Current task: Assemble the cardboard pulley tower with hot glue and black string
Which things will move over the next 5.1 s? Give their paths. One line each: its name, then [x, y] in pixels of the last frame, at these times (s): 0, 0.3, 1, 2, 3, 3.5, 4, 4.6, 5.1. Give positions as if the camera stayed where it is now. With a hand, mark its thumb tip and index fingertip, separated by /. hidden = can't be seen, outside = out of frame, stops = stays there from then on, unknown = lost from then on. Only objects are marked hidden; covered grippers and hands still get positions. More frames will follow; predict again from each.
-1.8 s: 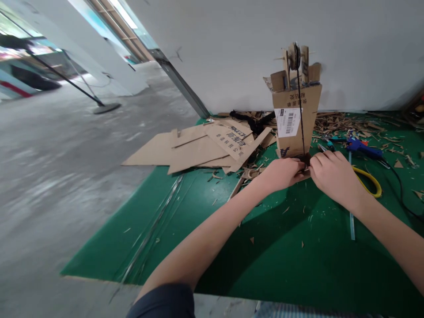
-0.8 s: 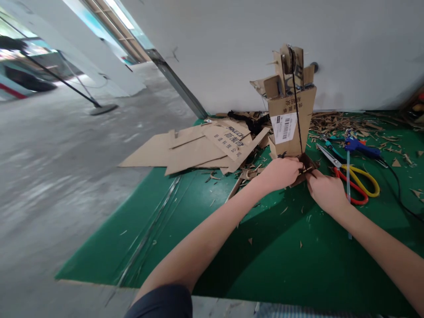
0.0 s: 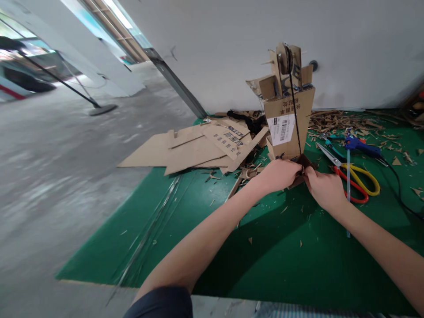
left hand: [294, 173]/[293, 178] [291, 175]/[291, 180] [296, 177]/[300, 182] [300, 174]/[307, 177] [299, 170]/[305, 177] [300, 176]/[305, 181] [298, 175]/[303, 178] [298, 178]/[299, 183] [297, 182]/[300, 178]
right hand: [312, 176]/[309, 174] [309, 175]/[307, 174] [311, 173]/[310, 176] [309, 171]/[310, 171] [314, 175]/[312, 178] [313, 180]/[311, 182] [313, 183]/[312, 182] [303, 181]/[306, 172] [309, 186]/[313, 190]

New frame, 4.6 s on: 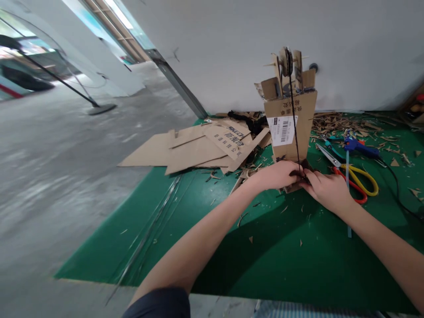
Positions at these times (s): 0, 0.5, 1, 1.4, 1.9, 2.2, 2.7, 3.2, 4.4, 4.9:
left hand: [298, 178]/[300, 183] [298, 182]/[301, 178] [297, 179]/[302, 179] [296, 179]/[291, 185] [295, 174]/[294, 175] [295, 175]/[296, 176] [296, 178]/[297, 178] [298, 178]/[304, 179] [301, 175]/[301, 172] [304, 178]/[295, 177]
right hand: [303, 181]/[307, 172] [309, 186]/[313, 190] [305, 200]/[307, 204] [302, 202]/[304, 207] [305, 202]/[307, 208] [308, 200]/[312, 205] [302, 189]/[314, 188] [297, 184]/[310, 183] [310, 183]/[309, 183] [309, 177]/[303, 175]

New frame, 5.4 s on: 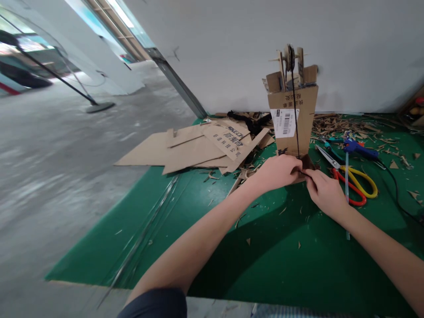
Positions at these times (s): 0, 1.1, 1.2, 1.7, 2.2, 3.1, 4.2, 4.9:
right hand: [308, 178]/[302, 172] [313, 173]/[304, 167] [313, 173]/[303, 168] [311, 178]/[307, 176] [307, 190]/[299, 187] [311, 180]/[308, 178] [313, 177]/[312, 178] [311, 176]/[310, 179]

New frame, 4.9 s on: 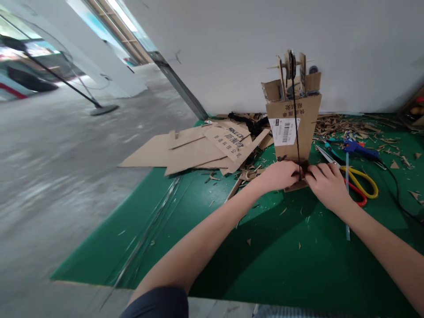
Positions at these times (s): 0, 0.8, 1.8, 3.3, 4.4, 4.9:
left hand: [297, 177]/[298, 181] [295, 181]/[301, 184] [299, 180]/[304, 183] [296, 178]/[296, 184] [290, 179]/[290, 174] [296, 176]/[294, 181]
right hand: [311, 176]/[310, 180] [307, 178]/[308, 178] [309, 182]/[310, 183] [295, 202]/[296, 206] [311, 177]/[307, 180] [305, 183]/[299, 182]

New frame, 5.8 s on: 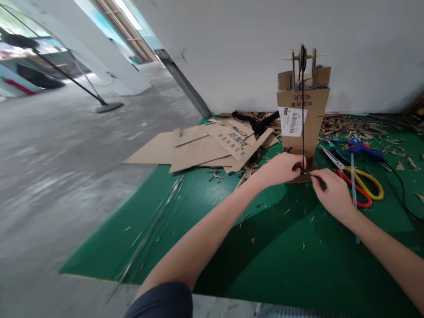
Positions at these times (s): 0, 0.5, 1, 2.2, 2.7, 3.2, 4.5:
left hand: [296, 169]/[303, 172] [299, 171]/[304, 173] [299, 170]/[303, 172] [304, 169]/[301, 174] [304, 163]/[302, 168] [302, 162]/[300, 168] [299, 162]/[298, 163]
right hand: [314, 178]/[308, 176] [310, 170]/[308, 172] [308, 171]/[304, 173] [306, 174]/[306, 176] [308, 181]/[308, 182] [302, 190]/[303, 192] [304, 196]/[301, 207]

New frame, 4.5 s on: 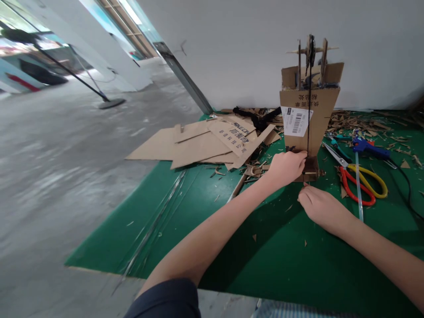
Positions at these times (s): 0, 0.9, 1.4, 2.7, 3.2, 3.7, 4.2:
left hand: [302, 161]/[301, 162] [301, 181]/[301, 184] [297, 175]/[300, 180] [302, 174]/[300, 181] [301, 174]/[302, 179] [298, 176]/[302, 178] [301, 178]/[300, 178]
right hand: [307, 195]/[304, 206] [307, 189]/[303, 191] [306, 186]/[304, 188] [313, 176]/[316, 181] [312, 175]/[311, 181] stops

